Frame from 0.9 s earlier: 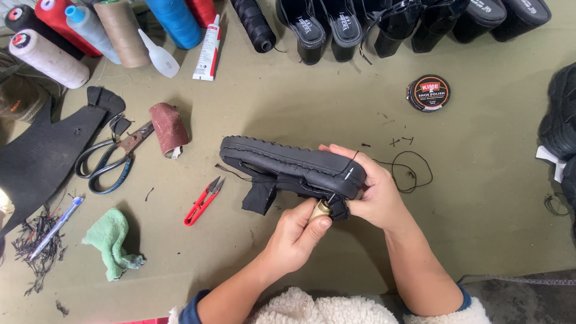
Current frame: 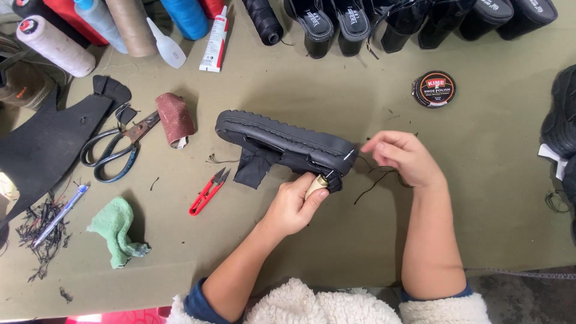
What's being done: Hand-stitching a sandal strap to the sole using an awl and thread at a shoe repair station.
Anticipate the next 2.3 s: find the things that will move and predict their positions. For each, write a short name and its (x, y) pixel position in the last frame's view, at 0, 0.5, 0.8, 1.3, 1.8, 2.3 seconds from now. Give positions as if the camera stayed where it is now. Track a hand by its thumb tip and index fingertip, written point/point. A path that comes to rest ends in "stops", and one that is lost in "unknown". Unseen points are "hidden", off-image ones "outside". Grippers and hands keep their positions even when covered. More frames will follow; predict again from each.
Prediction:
long black stitching thread: (387, 173) (405, 156) (397, 163) (401, 159) (382, 167) (377, 177)
right hand: (377, 145)/(364, 147) (361, 180)/(344, 168) (434, 124)/(422, 137) (459, 122)/(456, 128) (382, 133)/(374, 131) (358, 156)/(358, 152)

